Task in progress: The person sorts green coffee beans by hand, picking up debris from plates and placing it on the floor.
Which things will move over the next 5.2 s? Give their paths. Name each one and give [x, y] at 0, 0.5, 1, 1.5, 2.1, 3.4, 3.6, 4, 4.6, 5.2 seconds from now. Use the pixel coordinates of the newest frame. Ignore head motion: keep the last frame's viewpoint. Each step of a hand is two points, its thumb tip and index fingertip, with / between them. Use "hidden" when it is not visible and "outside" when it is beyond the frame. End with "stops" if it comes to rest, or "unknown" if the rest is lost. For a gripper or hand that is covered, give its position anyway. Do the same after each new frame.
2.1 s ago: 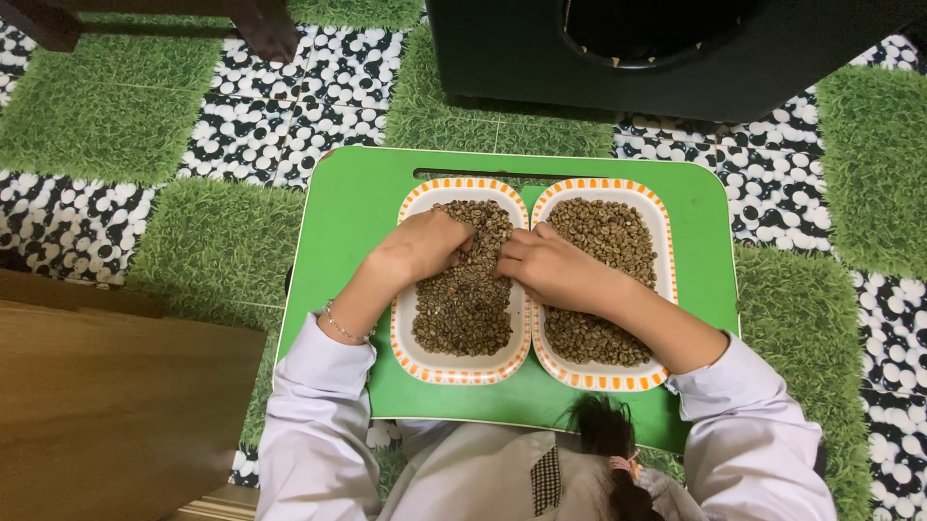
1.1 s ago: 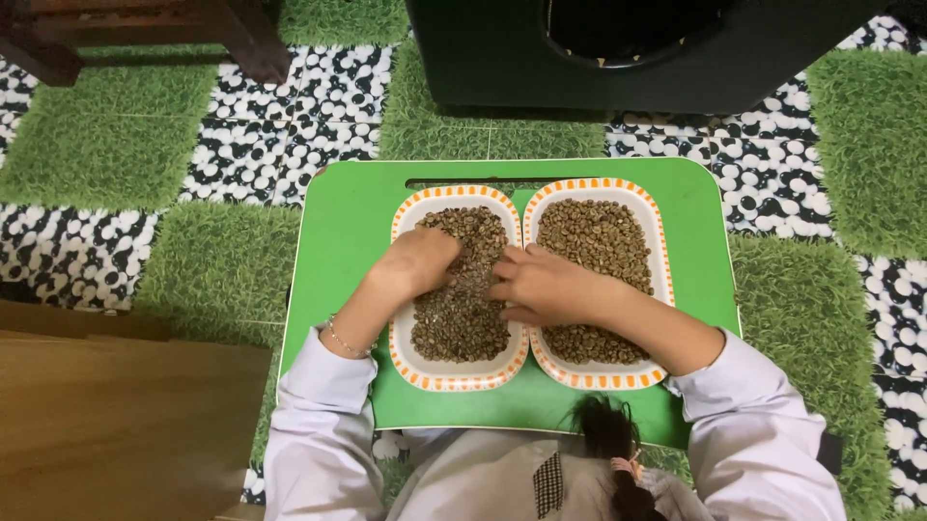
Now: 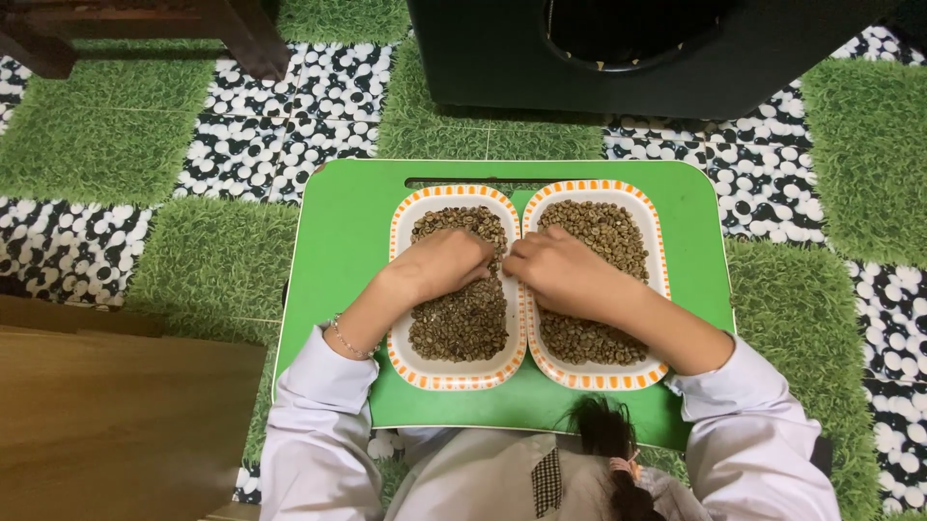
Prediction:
small pale coffee bean: hidden hidden [532, 243] [491, 228] [513, 249] hidden hidden hidden hidden hidden
left hand: [483, 269]/[477, 268] [524, 277]/[519, 268] [523, 245]/[528, 234] [495, 233]/[492, 205] [512, 244]/[519, 234] [442, 282]/[438, 267] [439, 285]/[439, 267] [450, 269]/[460, 254] [525, 267]/[526, 259] [524, 254]/[515, 250]
right hand: [533, 272]/[515, 270] [603, 277]/[594, 274] [597, 280]/[599, 276] [598, 300]/[593, 286] [519, 251]/[517, 248] [500, 313]/[503, 293] [501, 313]/[502, 305] [502, 296]/[504, 290] [543, 266]/[542, 268] [522, 268]/[523, 265]

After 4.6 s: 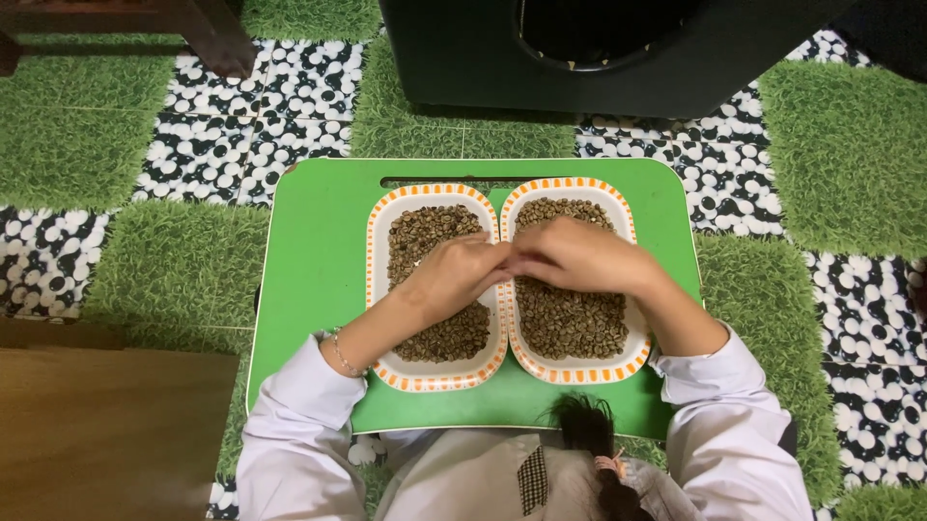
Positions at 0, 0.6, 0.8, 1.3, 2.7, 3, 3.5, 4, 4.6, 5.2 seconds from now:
left hand: [504, 269]/[506, 261] [503, 256]/[495, 252] [515, 264]/[501, 253] [529, 282]/[532, 258] [425, 267]/[415, 256] [427, 266]/[416, 255] [480, 251]/[477, 242] [499, 272]/[495, 259] [501, 278]/[501, 263] [499, 268]/[485, 250]
right hand: [522, 268]/[522, 269] [502, 270]/[503, 268] [509, 273]/[507, 270] [536, 265]/[538, 262] [482, 288]/[492, 292] [469, 286]/[470, 292] [511, 254]/[513, 261] [758, 198]/[810, 198] [593, 248]/[596, 244] [515, 242]/[511, 253]

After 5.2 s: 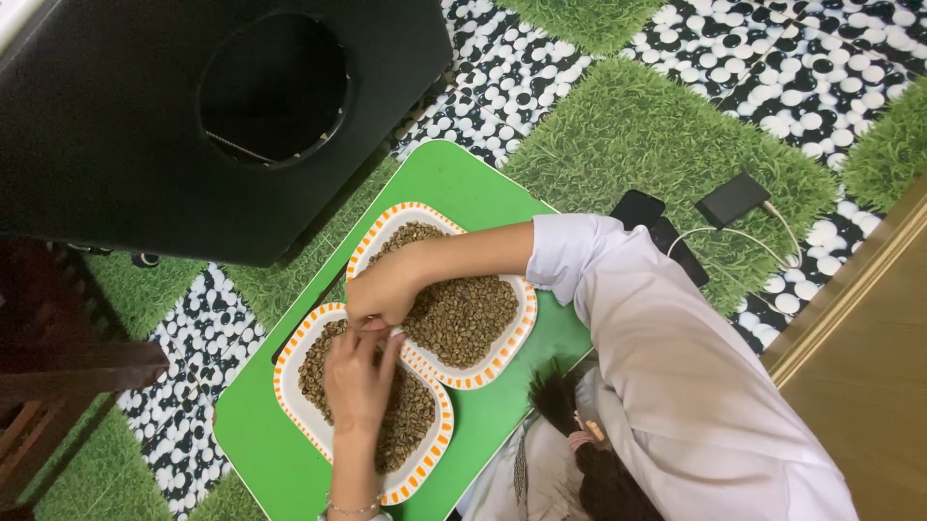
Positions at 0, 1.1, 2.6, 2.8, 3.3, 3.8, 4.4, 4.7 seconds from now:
left hand: [399, 341]/[381, 338] [345, 400]/[340, 402] [343, 379]/[342, 372] [344, 372]/[339, 371] [340, 380]/[342, 377] [368, 377]/[357, 377] [385, 341]/[377, 343] [390, 339]/[380, 341]
right hand: [392, 313]/[395, 323] [392, 318]/[391, 321] [424, 309]/[414, 307] [408, 329]/[408, 322] [378, 355]/[388, 340] [402, 347]/[410, 330] stops

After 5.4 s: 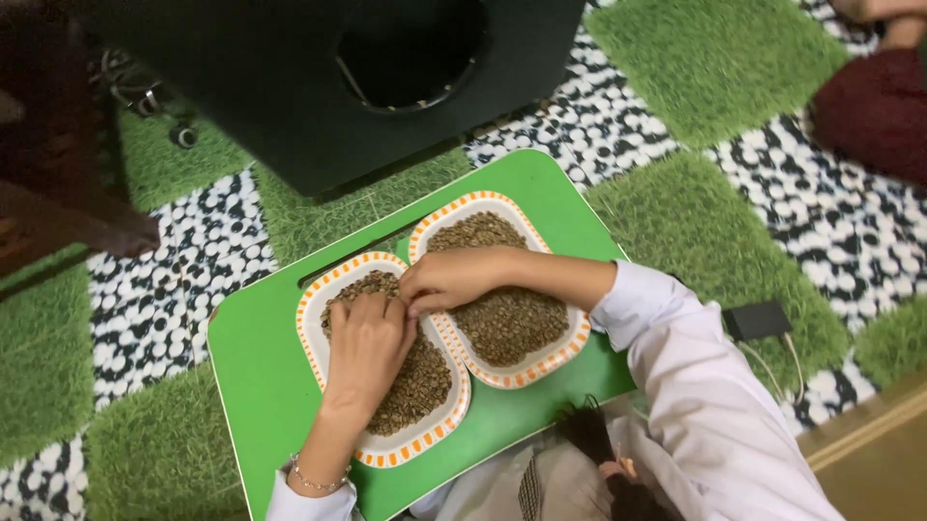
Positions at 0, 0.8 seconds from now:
left hand: [410, 320]/[397, 314] [397, 300]/[394, 305]

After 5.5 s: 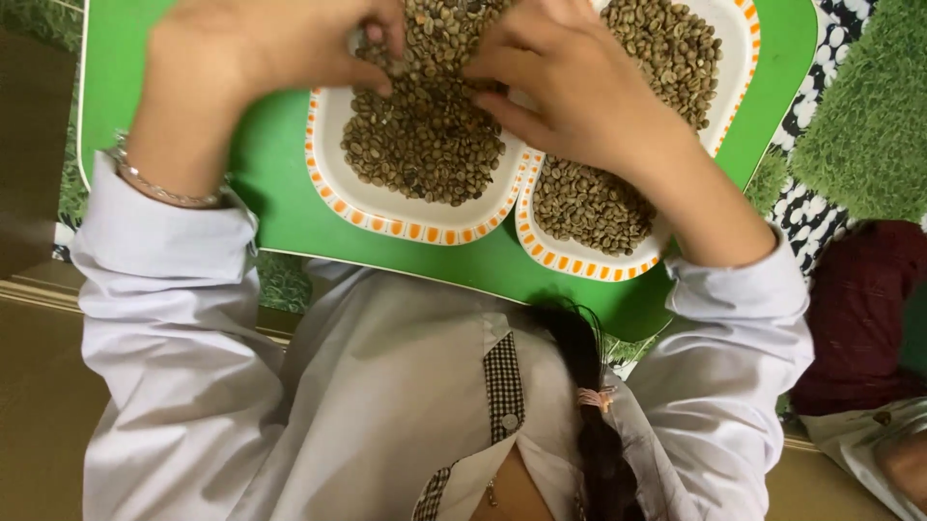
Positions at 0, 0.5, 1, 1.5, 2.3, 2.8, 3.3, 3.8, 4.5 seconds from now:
left hand: [379, 88]/[390, 60] [382, 73]/[394, 52] [366, 81]/[387, 53] [368, 71]/[374, 64] [616, 121]/[604, 115] [546, 78]/[573, 60] [432, 88]/[427, 65] [409, 32]/[395, 25] [401, 61]/[391, 53]
right hand: [486, 102]/[473, 74] [431, 74]/[419, 63] [412, 89]/[396, 57] [450, 84]/[446, 72] [652, 155]/[659, 134] [635, 109]/[633, 95] [484, 98]/[477, 81] [492, 83]/[471, 66] [472, 84]/[470, 72]

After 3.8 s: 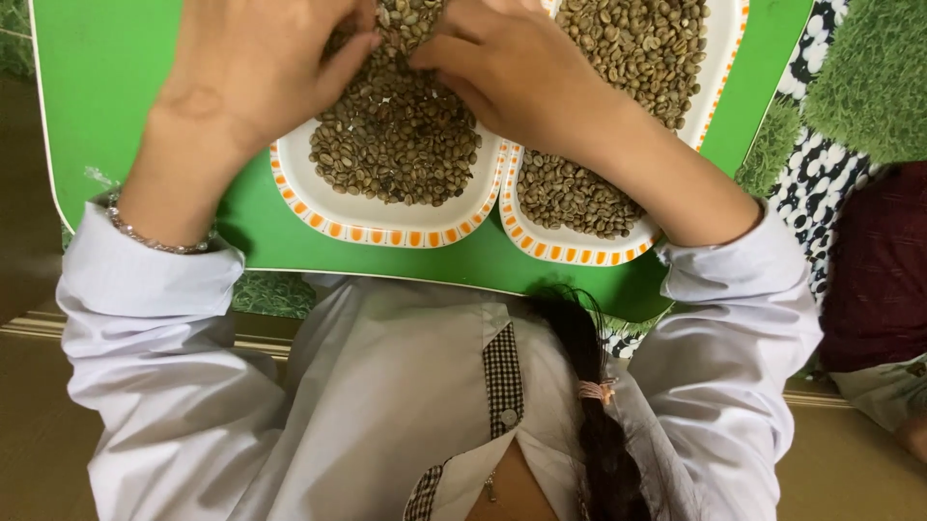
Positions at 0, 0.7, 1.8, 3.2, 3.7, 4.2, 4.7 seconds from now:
left hand: [356, 33]/[340, 28] [351, 63]/[341, 56] [455, 44]/[468, 23] [592, 97]/[571, 101] [455, 119]/[433, 122] [450, 128]/[432, 125] [543, 136]/[548, 129]
right hand: [446, 75]/[421, 60] [424, 78]/[419, 67] [632, 65]/[626, 26] [639, 113]/[645, 71] [482, 147]/[483, 127] [544, 163]/[550, 136] [602, 150]/[604, 122]

